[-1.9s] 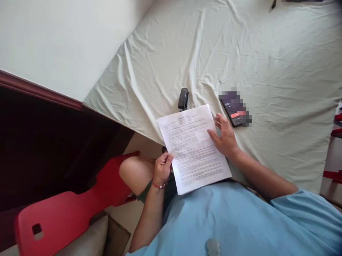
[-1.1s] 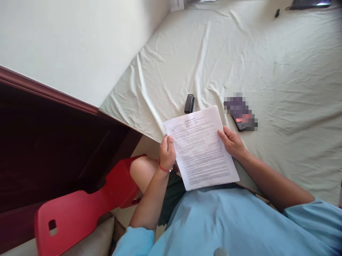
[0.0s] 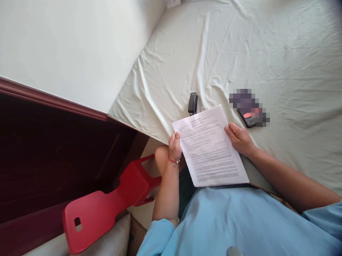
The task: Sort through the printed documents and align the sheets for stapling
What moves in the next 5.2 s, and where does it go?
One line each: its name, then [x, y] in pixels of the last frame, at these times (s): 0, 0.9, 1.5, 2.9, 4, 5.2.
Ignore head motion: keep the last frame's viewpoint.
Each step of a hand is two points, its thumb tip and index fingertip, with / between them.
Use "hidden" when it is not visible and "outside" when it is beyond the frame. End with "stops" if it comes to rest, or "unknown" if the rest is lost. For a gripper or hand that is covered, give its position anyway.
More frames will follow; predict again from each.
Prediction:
right hand: [223, 127]/[231, 135] [224, 128]/[224, 132] stops

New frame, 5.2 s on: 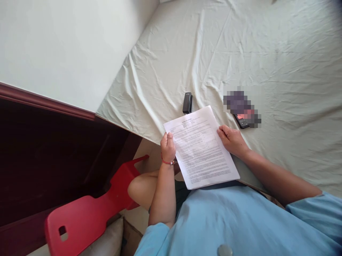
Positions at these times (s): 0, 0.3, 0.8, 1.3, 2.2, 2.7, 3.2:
stack of printed documents: [201, 147] [202, 147] [201, 148] [201, 147] [203, 140] [204, 141] [204, 143]
left hand: [170, 132]/[176, 135] [170, 132]/[175, 135] [170, 132]/[175, 135] [170, 132]/[175, 136] [178, 135]/[179, 138] stops
right hand: [217, 130]/[220, 136] [218, 130]/[220, 135] [217, 130]/[220, 136] [217, 130]/[219, 135] [223, 126]/[224, 130] [223, 127]/[224, 131] [218, 139]/[218, 138]

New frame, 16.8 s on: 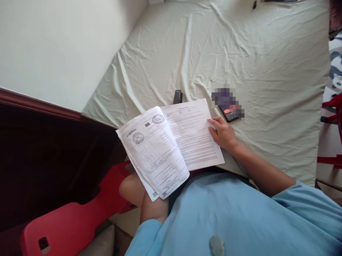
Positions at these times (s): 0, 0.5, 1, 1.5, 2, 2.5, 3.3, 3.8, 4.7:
stack of printed documents: [173, 144] [172, 145] [165, 170] [159, 153] [190, 139] [192, 138] [192, 138] [195, 135] [185, 105]
right hand: [210, 128]/[207, 120] [209, 128]/[206, 124] [209, 126]/[205, 126] [221, 130]/[205, 113] [207, 129]/[200, 127] [209, 125]/[202, 122] [208, 127]/[202, 122] [212, 123]/[207, 117] [213, 111]/[203, 103]

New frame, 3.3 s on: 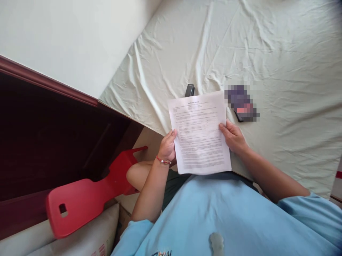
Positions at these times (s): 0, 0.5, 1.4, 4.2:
stack of printed documents: [200, 134] [203, 131] [198, 99] [204, 136]
left hand: [178, 128]/[182, 128] [183, 146]/[189, 142] [176, 125]/[174, 115] [185, 115]/[185, 119]
right hand: [218, 124]/[213, 119] [223, 121]/[218, 114] [227, 108]/[217, 99] [204, 107]/[193, 97]

